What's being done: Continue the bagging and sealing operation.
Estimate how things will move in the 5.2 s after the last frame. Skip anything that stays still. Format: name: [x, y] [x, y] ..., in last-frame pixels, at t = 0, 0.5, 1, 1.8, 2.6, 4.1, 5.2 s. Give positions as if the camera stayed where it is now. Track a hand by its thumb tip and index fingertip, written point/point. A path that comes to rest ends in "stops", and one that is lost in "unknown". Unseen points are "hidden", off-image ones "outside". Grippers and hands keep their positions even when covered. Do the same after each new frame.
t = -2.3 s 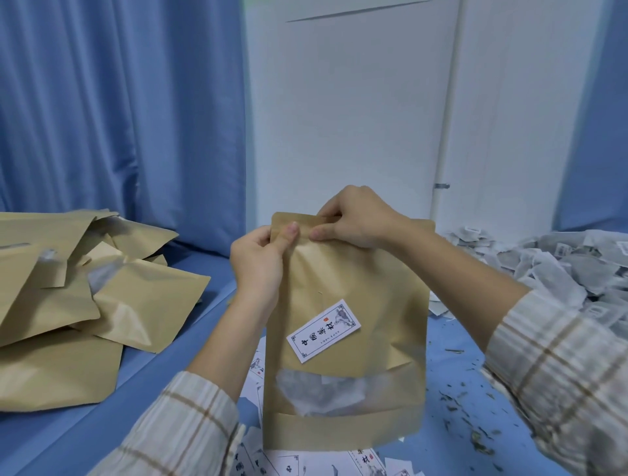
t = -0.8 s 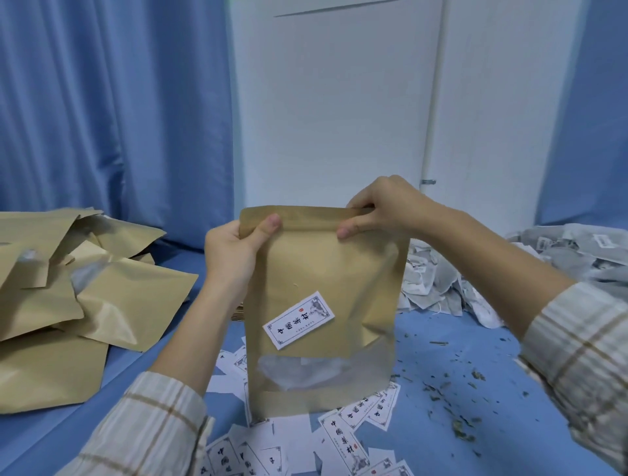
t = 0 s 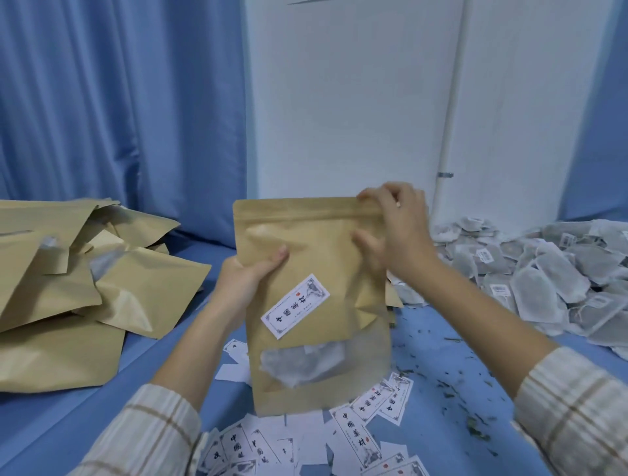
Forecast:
kraft paper pouch with window: [316, 304] [259, 271] [216, 274] outside outside hidden hidden
kraft paper pouch with window: [392, 294] [392, 294] [392, 294] [392, 294] [257, 282] [304, 387] [329, 389]
left hand: [287, 249]/[285, 251] [231, 222]/[229, 228] [160, 258]/[171, 259] [143, 282]/[169, 281] [240, 286]/[256, 291] [367, 367]/[363, 350] [360, 362]/[373, 375]
right hand: [353, 231]/[358, 201] [268, 297]/[287, 303] [297, 285]/[303, 282] [128, 254]/[125, 288] [263, 314]/[252, 307] [368, 363]/[365, 363] [376, 350]/[361, 347]

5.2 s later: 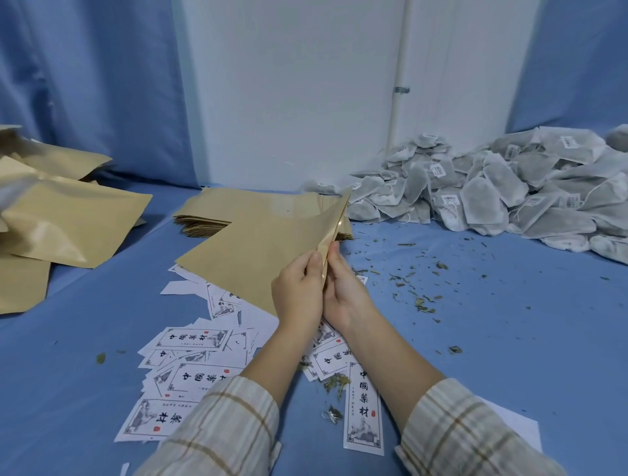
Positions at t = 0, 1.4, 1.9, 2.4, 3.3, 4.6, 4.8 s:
kraft paper pouch with window: [270, 253] [224, 243] [245, 274] [269, 269] [498, 274] [496, 265] [488, 262]
left hand: [313, 254]/[326, 266] [328, 293]/[325, 286] [343, 232]/[333, 219] [337, 233]/[339, 210] [602, 257]/[597, 240] [595, 245]/[593, 227] [586, 239]/[585, 220]
right hand: [329, 243]/[313, 241] [317, 268]/[320, 281] unknown

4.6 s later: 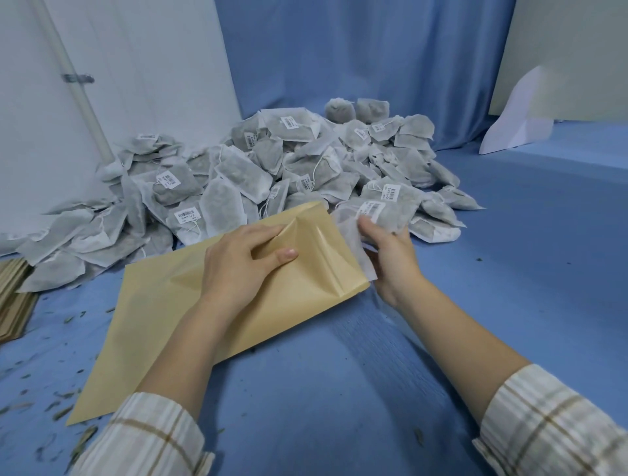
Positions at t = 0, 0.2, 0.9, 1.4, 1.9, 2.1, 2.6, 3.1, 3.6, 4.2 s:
kraft paper pouch with window: [221, 299] [211, 299] [228, 293] [220, 285] [225, 282] [255, 279] [215, 290] [208, 289] [240, 277] [218, 283]
white herb sachet with tag: [395, 201] [395, 201] [395, 201] [379, 204] [349, 224] hidden hidden hidden hidden hidden
white herb sachet with tag: [361, 221] [361, 221] [361, 221] [361, 221] [361, 221] [361, 221] [356, 217] [337, 214] hidden hidden
white herb sachet with tag: [434, 230] [434, 230] [434, 230] [434, 230] [434, 230] [434, 230] [434, 230] [434, 230] [434, 230] [347, 196]
left hand: [296, 245]/[292, 223] [287, 240]/[283, 218] [307, 244]/[305, 217] [294, 229]/[287, 212] [294, 227]/[286, 208] [325, 235]/[322, 214] [295, 229]/[287, 210] [286, 228]/[278, 211] [317, 232]/[315, 212] [293, 223]/[285, 206]
right hand: [356, 219]/[370, 211] [382, 212]/[376, 212] [315, 237]/[305, 249] [402, 224]/[397, 192] [333, 236]/[315, 218] [325, 242]/[319, 243] [345, 232]/[354, 219] [353, 221]/[355, 200] [376, 219]/[373, 208] [368, 198]/[368, 188]

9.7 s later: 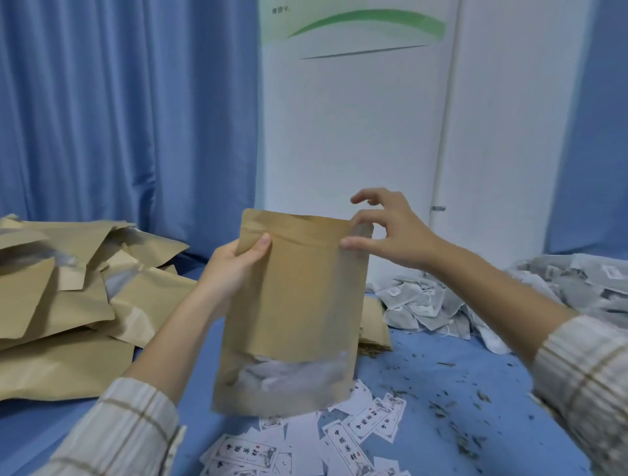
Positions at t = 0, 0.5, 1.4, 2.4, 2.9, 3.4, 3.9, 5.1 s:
kraft paper pouch with window: [296, 312] [322, 322] [344, 327] [325, 318] [317, 318] [325, 325] [306, 286] [154, 312]
kraft paper pouch with window: [373, 322] [373, 322] [373, 322] [373, 322] [373, 322] [373, 322] [373, 322] [308, 310]
left hand: [270, 234]/[278, 243] [293, 235]/[292, 240] [292, 238]/[289, 256] [273, 236]/[272, 249] [267, 237]/[270, 238] [302, 375]/[301, 358] [205, 295]/[235, 299] [274, 310]/[277, 315]
right hand: [340, 244]/[346, 238] [353, 240]/[358, 231] [301, 246]/[313, 243] [350, 247]/[382, 243] [365, 243]/[385, 246] [368, 310]/[361, 294] [332, 302]/[330, 297] [313, 341]/[305, 329]

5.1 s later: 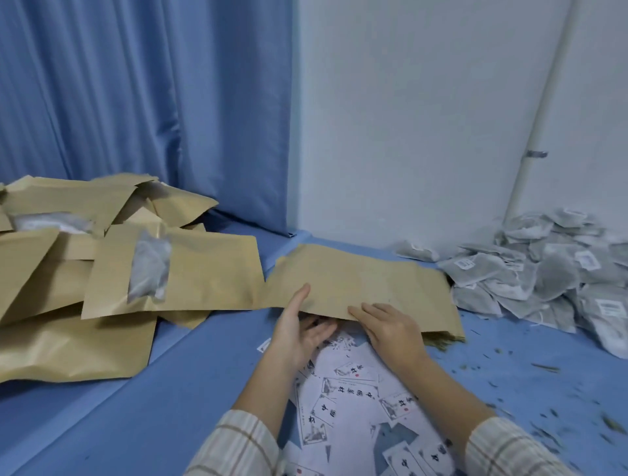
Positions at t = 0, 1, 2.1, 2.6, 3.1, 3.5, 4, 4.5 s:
kraft paper pouch with window: [358, 288] [278, 259] [329, 373] [329, 392] [327, 399] [329, 399] [321, 405] [329, 407]
left hand: [317, 289]/[319, 294] [268, 252]/[295, 259] [365, 471]/[385, 456] [451, 388]/[408, 368] [426, 383]/[419, 394] [416, 386]/[419, 405] [402, 385]/[389, 395] [407, 428]/[411, 446]
right hand: [364, 327]/[355, 313] [340, 323]/[324, 305] [425, 394]/[415, 397] [426, 407]/[420, 402] [416, 411]/[401, 400] [416, 409]/[404, 407] [423, 399]/[421, 414] [460, 408]/[444, 430]

